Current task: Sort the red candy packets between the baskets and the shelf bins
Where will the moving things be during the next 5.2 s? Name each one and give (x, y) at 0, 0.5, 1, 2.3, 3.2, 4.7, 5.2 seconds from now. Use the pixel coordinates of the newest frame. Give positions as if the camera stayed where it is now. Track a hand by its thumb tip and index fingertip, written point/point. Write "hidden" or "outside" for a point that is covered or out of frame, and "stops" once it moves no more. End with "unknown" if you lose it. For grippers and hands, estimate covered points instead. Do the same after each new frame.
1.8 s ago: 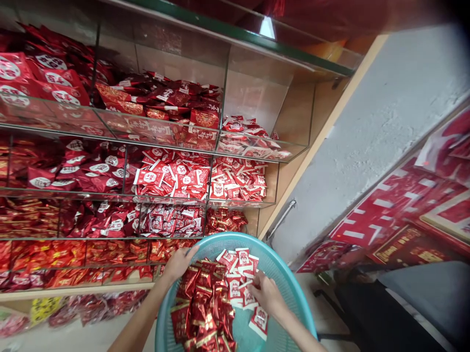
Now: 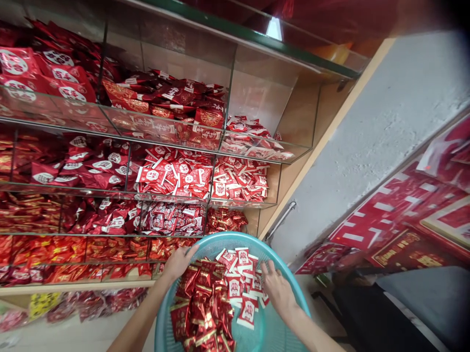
teal plastic basket: (235, 308) (236, 309) (236, 309) (233, 306) (235, 295) hidden (234, 289)
red candy packet with white edges: (248, 312) (250, 307) (252, 300) stops
red candy packet with white edges: hidden hidden hidden hidden (253, 183) (229, 257) hidden
right hand: (272, 279)/(262, 268) (258, 351)/(242, 324) (253, 328)/(248, 313) (266, 286)/(261, 274) (254, 180)/(252, 181) (233, 263)/(231, 261) (240, 187)/(240, 183)

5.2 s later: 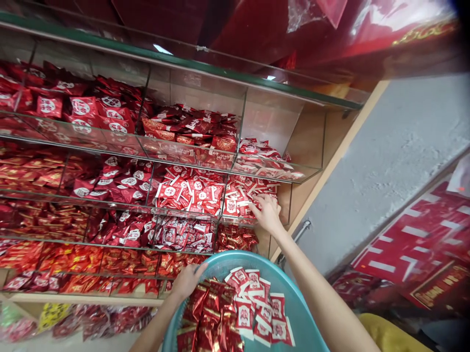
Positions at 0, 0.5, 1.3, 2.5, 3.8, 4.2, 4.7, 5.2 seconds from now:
teal plastic basket: (245, 317) (245, 318) hidden (240, 313) (240, 328) (242, 328) (242, 318) (242, 309)
red candy packet with white edges: (256, 204) (258, 209) (272, 286) (277, 299) stops
red candy packet with white edges: hidden hidden hidden (263, 210) (267, 275) (265, 282) (264, 287) hidden
right hand: (251, 204)/(251, 200) (257, 199)/(256, 201) (276, 270)/(274, 273) (258, 212)/(261, 213) (272, 267)/(273, 275) (271, 277)/(271, 282) (269, 291)/(268, 292) (272, 208)/(276, 208)

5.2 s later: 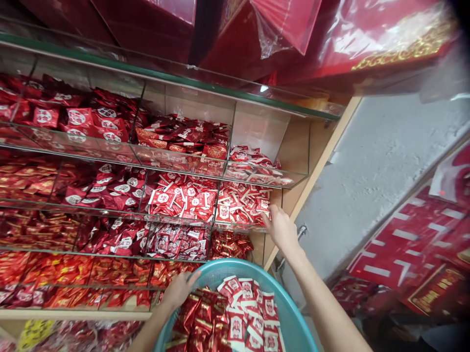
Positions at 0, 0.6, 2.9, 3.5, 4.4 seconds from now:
teal plastic basket: (236, 319) (237, 329) stops
red candy packet with white edges: hidden hidden (255, 214) (262, 214) (223, 288)
right hand: (264, 214)/(268, 213) (258, 205)/(268, 200) (254, 221)/(251, 214) (262, 220)/(259, 209) (228, 281)/(224, 276)

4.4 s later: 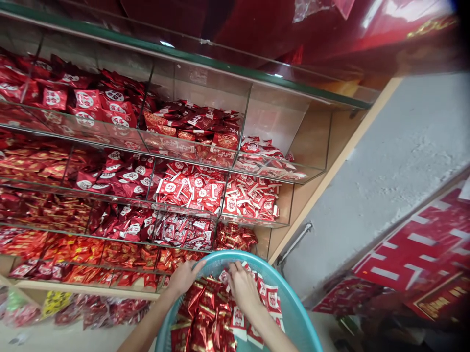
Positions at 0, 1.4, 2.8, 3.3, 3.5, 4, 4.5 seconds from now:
red candy packet with white edges: hidden (250, 195) (226, 277) (222, 278) stops
red candy packet with white edges: hidden hidden hidden (245, 208) (245, 207) (253, 226) (236, 275)
right hand: (232, 272)/(228, 267) (246, 191)/(246, 195) (228, 258)/(229, 260) (239, 212)/(240, 210) (238, 208)/(236, 213) (263, 218)/(258, 220) (231, 260)/(233, 267)

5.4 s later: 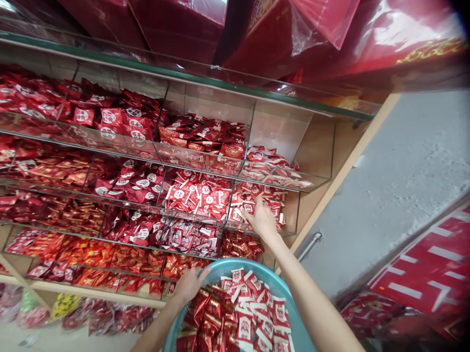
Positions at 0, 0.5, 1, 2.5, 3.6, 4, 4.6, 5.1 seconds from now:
teal plastic basket: (244, 318) (245, 331) (247, 345) (248, 346) (246, 333) (246, 331) (247, 335) (245, 351)
red candy packet with white edges: (248, 207) (251, 207) (255, 283) (245, 304) hidden hidden hidden hidden
red candy packet with white edges: hidden hidden hidden hidden hidden (248, 210) (256, 219) (262, 298)
right hand: (246, 210)/(254, 203) (249, 210)/(256, 204) (255, 286)/(257, 279) (243, 319)/(242, 303) (254, 234)/(254, 228) (241, 214)/(248, 212) (254, 211)/(258, 208) (276, 311)/(274, 306)

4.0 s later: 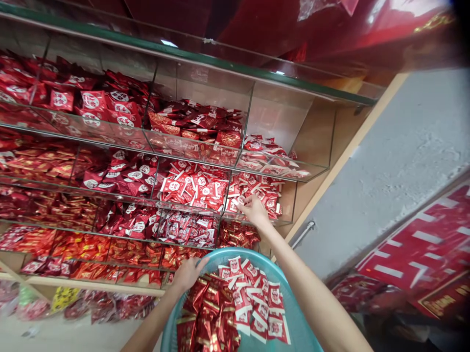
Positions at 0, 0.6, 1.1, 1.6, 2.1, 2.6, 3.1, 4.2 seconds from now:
teal plastic basket: (243, 314) (244, 318) (242, 332) (243, 333) (244, 334) (243, 334) (240, 320) (243, 317)
red candy packet with white edges: (245, 200) (253, 209) (258, 284) (261, 320) (255, 316) (258, 318) (253, 315) (253, 315)
right hand: (238, 205)/(244, 203) (251, 202)/(254, 199) (272, 296)/(270, 291) (270, 330)/(270, 325) (261, 332)/(267, 328) (261, 326)/(267, 323) (262, 240)/(262, 240) (234, 211)/(235, 208)

